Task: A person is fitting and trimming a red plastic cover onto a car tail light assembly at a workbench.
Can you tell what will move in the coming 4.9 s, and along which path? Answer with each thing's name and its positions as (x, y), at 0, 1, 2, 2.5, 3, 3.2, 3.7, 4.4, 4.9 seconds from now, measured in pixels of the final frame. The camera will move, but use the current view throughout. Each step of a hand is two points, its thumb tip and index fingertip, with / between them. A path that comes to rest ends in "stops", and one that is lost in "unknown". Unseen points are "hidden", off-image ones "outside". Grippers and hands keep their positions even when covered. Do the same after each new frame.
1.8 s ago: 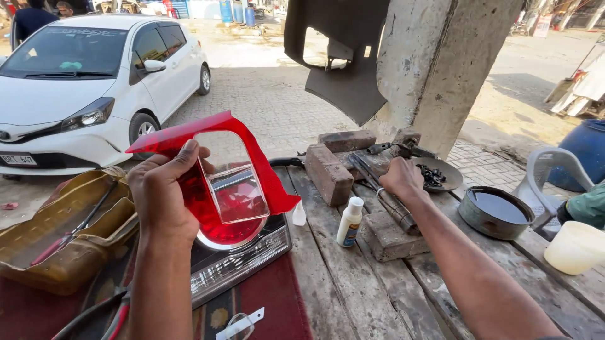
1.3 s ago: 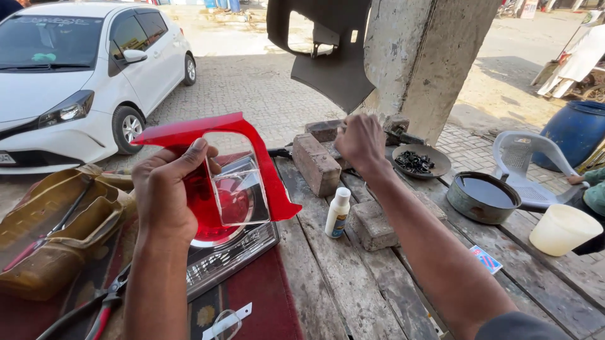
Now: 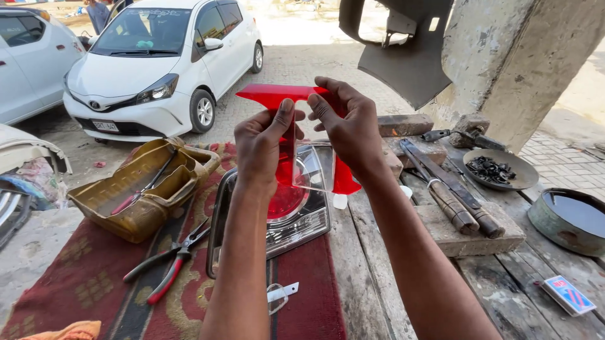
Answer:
red tail light cover with clear window: (301, 137) (299, 157) (298, 160) (294, 156) (294, 157) (291, 157) (292, 155) (287, 155) (292, 157)
left hand: (291, 101)/(301, 114) (287, 137)/(285, 149) (282, 131)/(286, 142) (232, 141)/(240, 135) (306, 150)/(299, 141) (293, 133)/(294, 144) (293, 147)/(300, 149) (218, 120)/(235, 122) (287, 133)/(294, 136)
right hand: (308, 97)/(317, 80) (312, 127)/(319, 111) (318, 129)/(318, 116) (323, 125)/(322, 114) (319, 127)/(317, 118) (315, 128)/(313, 117) (321, 125)/(319, 116) stops

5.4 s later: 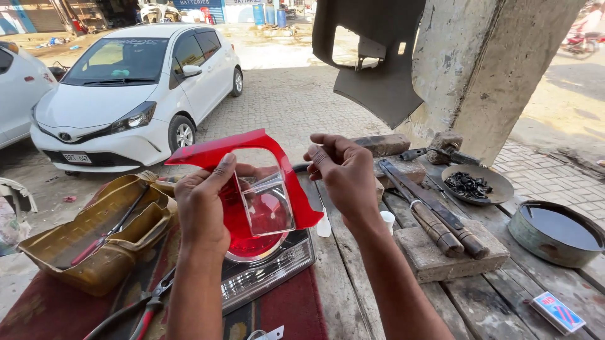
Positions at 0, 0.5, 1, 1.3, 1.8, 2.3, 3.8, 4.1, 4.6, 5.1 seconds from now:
red tail light cover with clear window: (253, 184) (237, 178) (226, 175) (213, 176) (166, 174) (165, 176) (153, 175) (151, 174) (148, 173) (146, 172)
thin dark metal blade tool: (437, 186) (404, 154) (374, 123) (356, 106) (203, 212) (203, 218) (204, 224) stops
left hand: (232, 154)/(248, 168) (199, 153)/(234, 157) (183, 156)/(220, 160) (169, 158)/(208, 162) (112, 164)/(158, 165) (113, 164)/(160, 165) (97, 167)/(143, 163) (91, 167)/(135, 161) stops
right hand: (311, 146)/(310, 139) (406, 171)/(414, 177) (414, 175)/(425, 182) (362, 137)/(366, 127) (250, 250)/(238, 222) (256, 258)/(238, 229) (255, 273)/(242, 243) stops

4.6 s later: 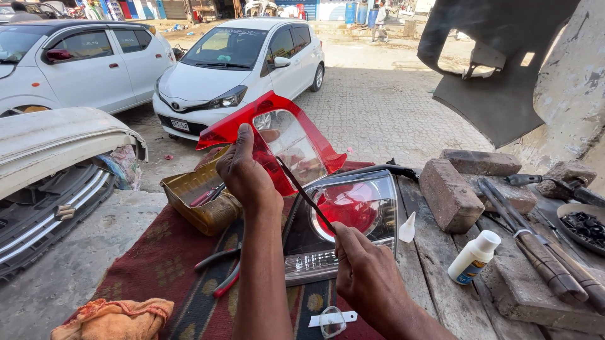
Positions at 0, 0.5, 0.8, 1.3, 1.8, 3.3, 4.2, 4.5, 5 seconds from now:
red tail light cover with clear window: (279, 142) (278, 141) (280, 142) (283, 143) (285, 144) (294, 146) (298, 146) (320, 149) (334, 151)
thin dark metal blade tool: (306, 195) (308, 197) (310, 198) (315, 201) (321, 206) (320, 203) (465, 130) (525, 169) (539, 194)
left hand: (241, 128)/(273, 131) (241, 129)/(271, 133) (242, 131)/(273, 133) (245, 131)/(274, 133) (246, 131)/(276, 133) (261, 127)/(291, 130) (265, 131)/(290, 130) (293, 133)/(308, 134) (307, 132)/(322, 132)
right hand: (344, 249)/(332, 225) (342, 250)/(334, 225) (343, 250)/(337, 227) (353, 254)/(343, 229) (356, 256)/(347, 231) (353, 256)/(346, 228) (467, 198)/(450, 200) (531, 199)/(529, 199) (527, 210)/(529, 208)

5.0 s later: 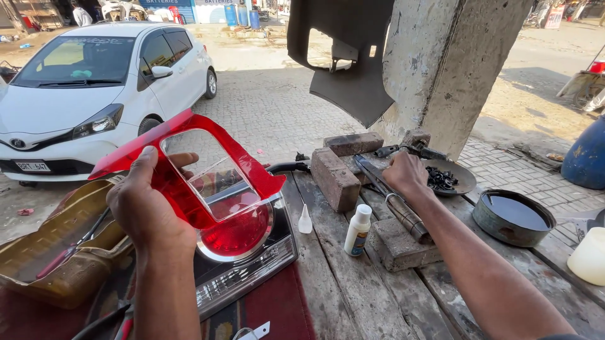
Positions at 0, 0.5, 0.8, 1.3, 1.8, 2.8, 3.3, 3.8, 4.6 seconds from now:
red tail light cover with clear window: (194, 168) (213, 175) (217, 174) (222, 176) (220, 176) (236, 169) (245, 162) (237, 175) (234, 175)
thin dark metal blade tool: (392, 163) (407, 182) stops
left hand: (152, 155)/(174, 151) (172, 151)/(199, 154) (182, 146)/(211, 155) (194, 143)/(219, 158) (186, 147)/(206, 158) (212, 148)/(233, 150) (203, 151)/(216, 147) (206, 167)/(222, 166) (213, 164)/(222, 164)
right hand: (393, 175)/(393, 174) (250, 122)/(247, 129) (247, 154)/(244, 137) (254, 157)/(252, 141) (252, 157)/(247, 140) (264, 147)/(259, 138) (274, 139)/(270, 134) (259, 150)/(256, 143) (260, 147)/(256, 142)

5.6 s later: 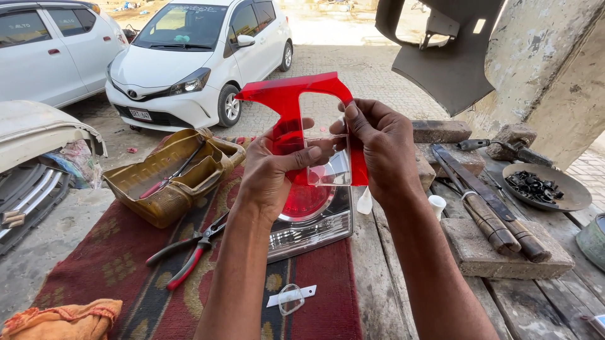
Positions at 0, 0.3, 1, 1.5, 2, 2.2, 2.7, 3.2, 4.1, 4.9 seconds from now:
red tail light cover with clear window: (314, 128) (313, 129) (296, 121) (300, 127) (303, 131) (303, 130) (304, 130) (293, 128) (296, 125) (294, 118)
left hand: (324, 154)/(312, 120) (319, 154)/(311, 124) (320, 140)/(308, 121) (319, 144)/(310, 119) (320, 144)/(309, 121) (317, 144)/(306, 119) (318, 144)/(312, 122) (304, 149)/(302, 125) (302, 149)/(294, 126) (297, 137)/(286, 116)
right hand: (348, 106)/(341, 106) (347, 107)/(339, 106) (318, 136)/(325, 113) (320, 139)/(328, 135) (322, 143)/(333, 137) (321, 143)/(332, 138) (320, 143)/(332, 138) (339, 122)/(334, 121) (339, 119)/(337, 114) (450, 178)/(463, 181)

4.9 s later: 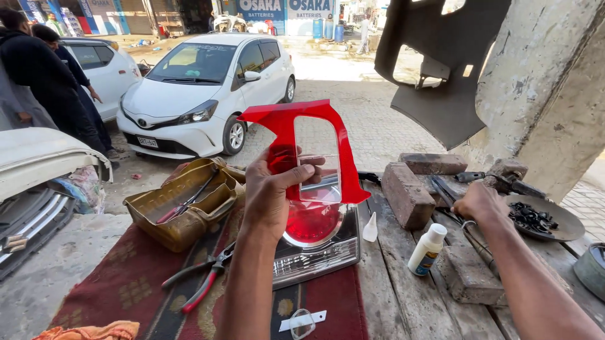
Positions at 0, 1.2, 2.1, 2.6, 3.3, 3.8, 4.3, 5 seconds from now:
red tail light cover with clear window: (310, 153) (291, 145) (291, 145) (292, 146) (290, 144) (289, 140) (290, 139) (279, 143)
thin dark metal blade tool: hidden (355, 158) (348, 162) (349, 163) (344, 166) (344, 166) (345, 167) (447, 131)
left hand: (314, 169)/(303, 151) (294, 156)/(276, 136) (286, 153)/(270, 135) (286, 153)/(269, 133) (287, 153)/(272, 136) (287, 153)/(272, 136) (288, 153)/(274, 138) (278, 150)/(266, 144)
right hand: (449, 208)/(461, 212) (404, 169)/(388, 164) (398, 172)/(384, 172) (400, 173)/(386, 171) (400, 177)/(385, 177) (409, 184)/(385, 178) (413, 186)/(387, 178) (467, 167)/(455, 160)

